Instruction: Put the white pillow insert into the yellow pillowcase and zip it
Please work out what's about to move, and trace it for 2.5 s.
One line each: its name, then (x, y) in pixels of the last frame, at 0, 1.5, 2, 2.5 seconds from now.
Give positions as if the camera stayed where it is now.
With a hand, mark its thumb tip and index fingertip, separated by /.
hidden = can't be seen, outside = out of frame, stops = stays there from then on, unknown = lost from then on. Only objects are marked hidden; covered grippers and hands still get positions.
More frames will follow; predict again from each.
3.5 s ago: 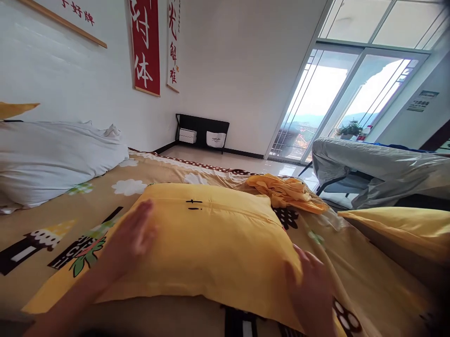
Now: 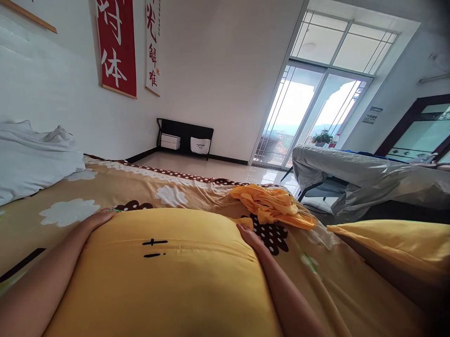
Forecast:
yellow pillow with black marks: hidden (163, 292) (144, 277) (144, 307)

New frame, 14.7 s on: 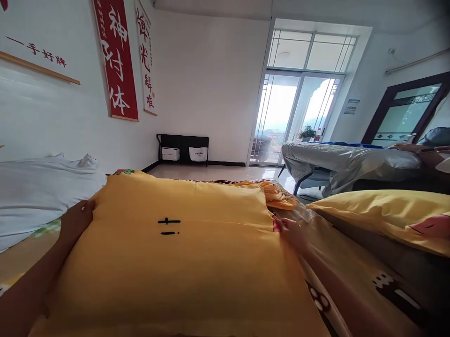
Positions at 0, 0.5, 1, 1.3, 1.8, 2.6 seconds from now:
yellow pillow with black marks: (181, 255) (191, 261) stops
right hand: (275, 217)/(279, 229) (261, 237)/(261, 245) (257, 238)/(259, 241) (264, 233)/(266, 233) (201, 188)/(203, 186) (223, 206)/(222, 210)

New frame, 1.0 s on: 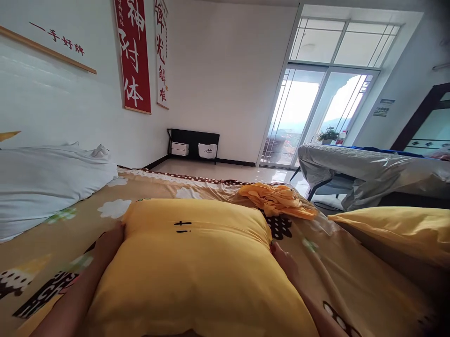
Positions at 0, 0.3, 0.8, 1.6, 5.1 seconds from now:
yellow pillow with black marks: (197, 262) (196, 261) (197, 265) (197, 265) (202, 254)
right hand: (271, 248)/(273, 251) (281, 243)/(282, 243) (214, 187)/(215, 186) (234, 208)/(233, 212) (264, 216)/(263, 217)

